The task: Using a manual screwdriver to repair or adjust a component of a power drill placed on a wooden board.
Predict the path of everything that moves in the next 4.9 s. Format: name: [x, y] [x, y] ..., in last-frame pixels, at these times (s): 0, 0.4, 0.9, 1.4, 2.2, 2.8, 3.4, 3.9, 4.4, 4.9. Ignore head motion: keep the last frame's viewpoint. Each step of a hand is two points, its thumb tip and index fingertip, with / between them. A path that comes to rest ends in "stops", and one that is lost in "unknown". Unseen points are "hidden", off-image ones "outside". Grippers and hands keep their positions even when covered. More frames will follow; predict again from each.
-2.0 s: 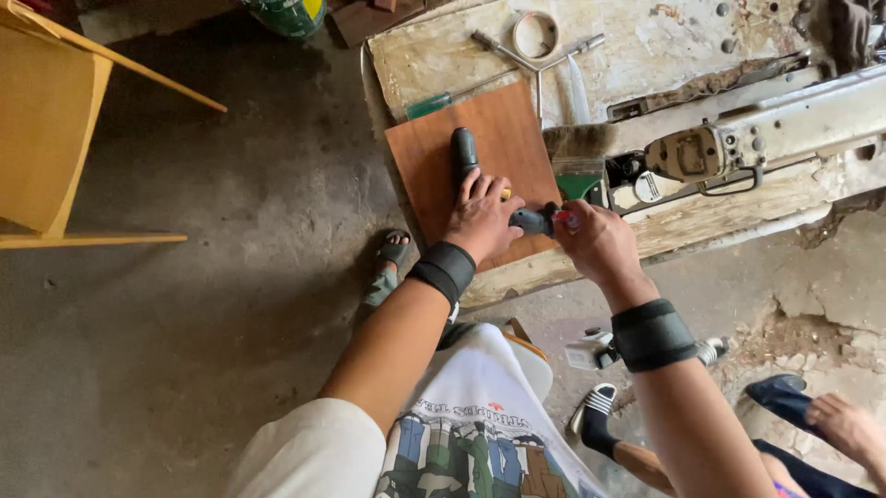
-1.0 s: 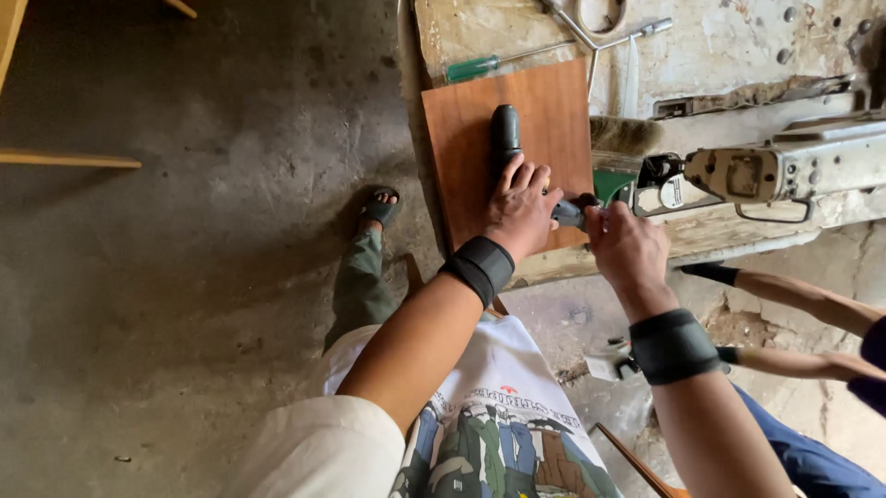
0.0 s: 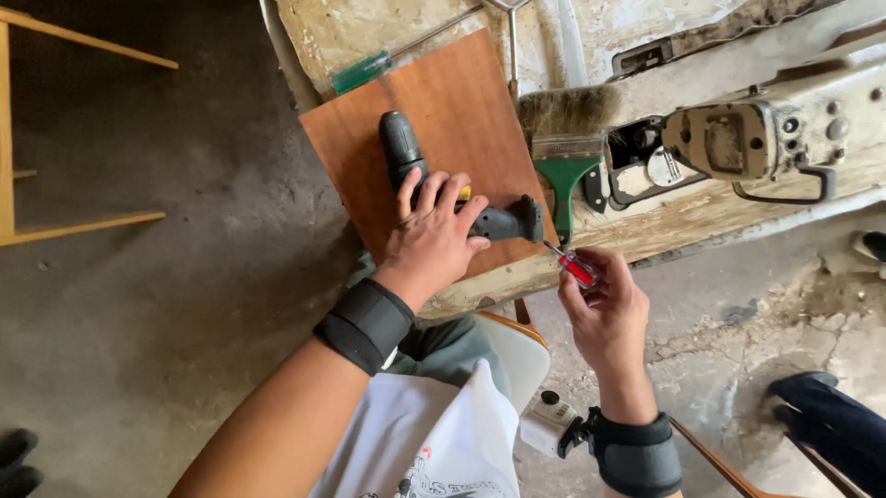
small red-handled screwdriver: [576, 268] [573, 265] [550, 268] [575, 272] [511, 250] [516, 237] [509, 233] [519, 227] [502, 241] [497, 240]
left hand: [485, 244]/[481, 205] [489, 246]/[487, 204] [471, 227]/[488, 204] [492, 244]/[485, 203] [482, 243]/[487, 202] [480, 233]/[484, 205] [484, 213]/[487, 199] [487, 213]/[488, 198] [467, 241]/[467, 225] [481, 241]/[473, 195]
right hand: [566, 274]/[582, 255] [562, 268]/[579, 252] [540, 272]/[556, 254] [564, 273]/[577, 261] [499, 256]/[516, 239] [497, 232]/[519, 244] [493, 236]/[512, 236] [502, 229]/[522, 233] [496, 253]/[506, 242] [482, 254]/[495, 236]

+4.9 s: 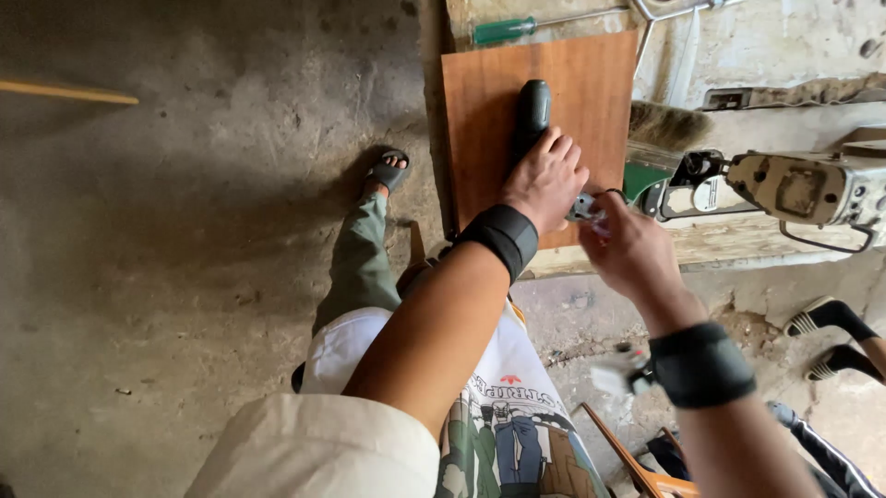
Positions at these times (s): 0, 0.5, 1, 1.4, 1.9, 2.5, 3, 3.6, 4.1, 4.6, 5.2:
small red-handled screwdriver: [597, 219] [605, 232] [595, 221] [598, 221] [594, 219] [594, 226] [589, 231] [588, 227] [579, 228] [605, 232] [590, 228]
left hand: [559, 218]/[566, 175] [566, 224]/[566, 176] [580, 176]/[580, 168] [585, 163]/[576, 158] [581, 160]/[566, 166] [577, 167]/[567, 166] [572, 168]/[564, 171] stops
right hand: [580, 228]/[593, 214] [588, 226]/[599, 220] [584, 218]/[599, 217] [586, 220]/[598, 214] [582, 220]/[596, 215] [587, 230]/[598, 216] [577, 233]/[585, 229] [573, 220]/[585, 237] [574, 239]/[587, 231] [591, 232]/[605, 224] [577, 227]/[588, 231]

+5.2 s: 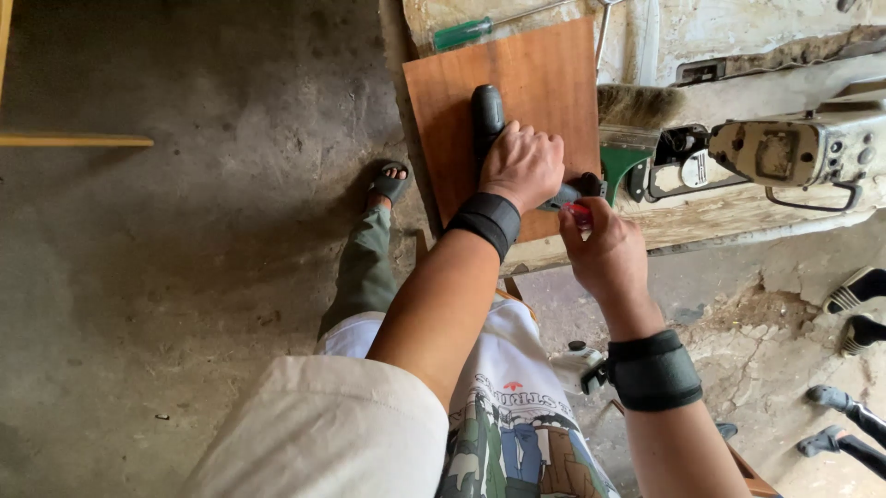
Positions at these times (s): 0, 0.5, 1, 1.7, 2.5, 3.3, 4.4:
right hand: [563, 212]/[576, 215] [566, 205]/[581, 235] [571, 198]/[585, 240] [557, 207]/[578, 228] [568, 221]/[582, 219] [562, 199]/[584, 224] [570, 203]/[585, 194]

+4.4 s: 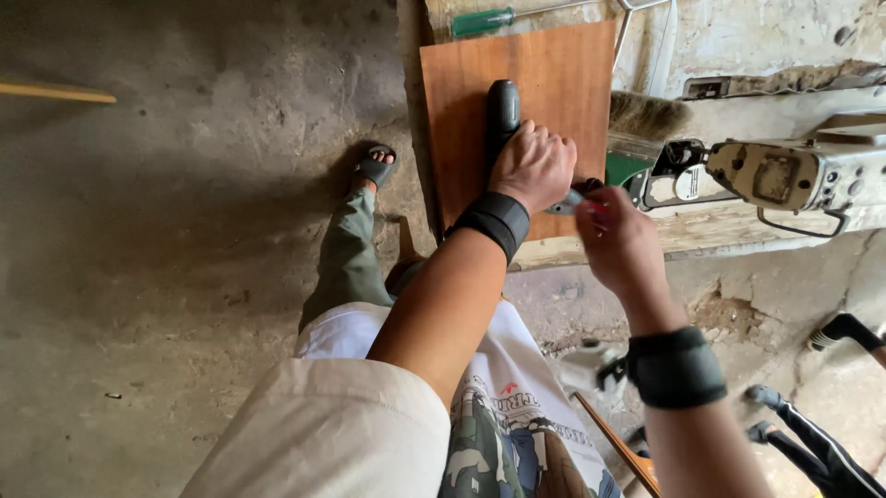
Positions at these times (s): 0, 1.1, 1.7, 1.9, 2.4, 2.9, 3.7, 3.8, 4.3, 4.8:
small red-handled screwdriver: [591, 210] [584, 215] [580, 220] [572, 215] [567, 210] [607, 222] [580, 224] [582, 227] [576, 223] [586, 230]
right hand: [578, 211]/[593, 204] [571, 202]/[580, 219] [565, 219]/[576, 216] [563, 211]/[575, 224] [562, 213]/[577, 216] [591, 228]/[594, 206] [564, 222]/[585, 230] [562, 216]/[587, 237] [569, 225]/[582, 217] [578, 231]/[593, 222]

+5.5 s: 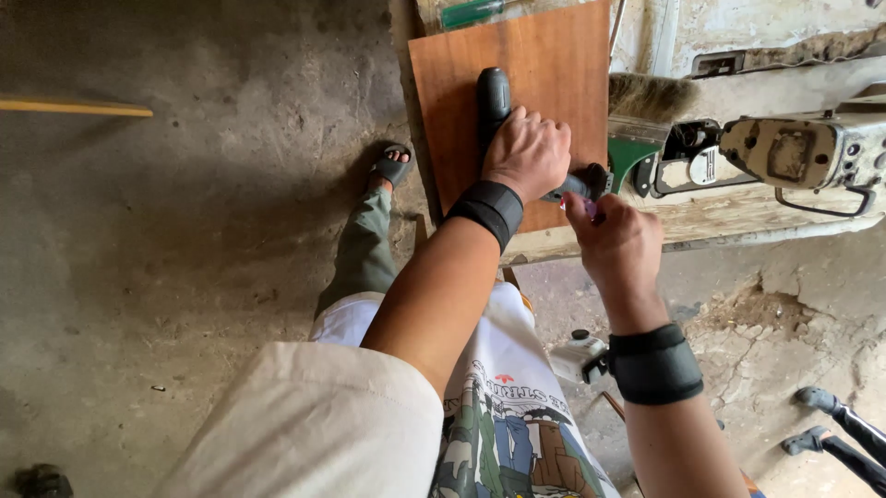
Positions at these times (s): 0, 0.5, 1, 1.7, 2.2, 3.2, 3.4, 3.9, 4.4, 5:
small red-handled screwdriver: [584, 208] [570, 204] [589, 210] [582, 203] [570, 202] [588, 204] [579, 201] [594, 201] [590, 205] [566, 195]
right hand: [567, 198]/[593, 223] [565, 211]/[573, 193] [579, 216]/[597, 208] [562, 193]/[589, 209] [576, 216]/[564, 200] [565, 199]/[598, 215] [568, 205]/[579, 184] [582, 202]/[599, 195] [568, 198]/[597, 209] [559, 216]/[548, 201]

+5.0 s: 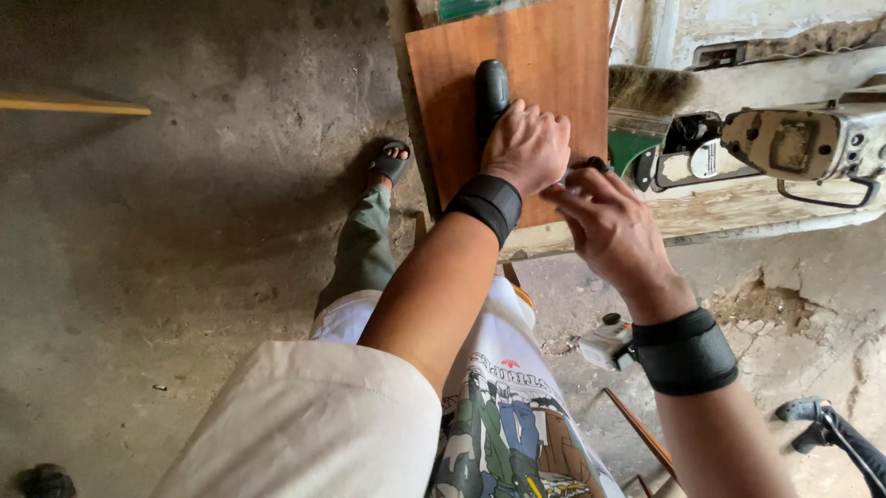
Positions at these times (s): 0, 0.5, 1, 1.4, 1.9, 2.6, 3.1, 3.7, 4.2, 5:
small red-handled screwdriver: [566, 185] [587, 186] [587, 193] [568, 184] [584, 188] [589, 192] [586, 193] [566, 191] [588, 187] [572, 183]
right hand: [559, 207]/[549, 192] [573, 186]/[595, 179] [567, 187]/[603, 200] [569, 195]/[565, 183] [571, 192]/[594, 179] [567, 188]/[600, 197] [565, 184]/[602, 203] [572, 207]/[567, 192] [573, 189]/[592, 183] [582, 198]/[567, 186]

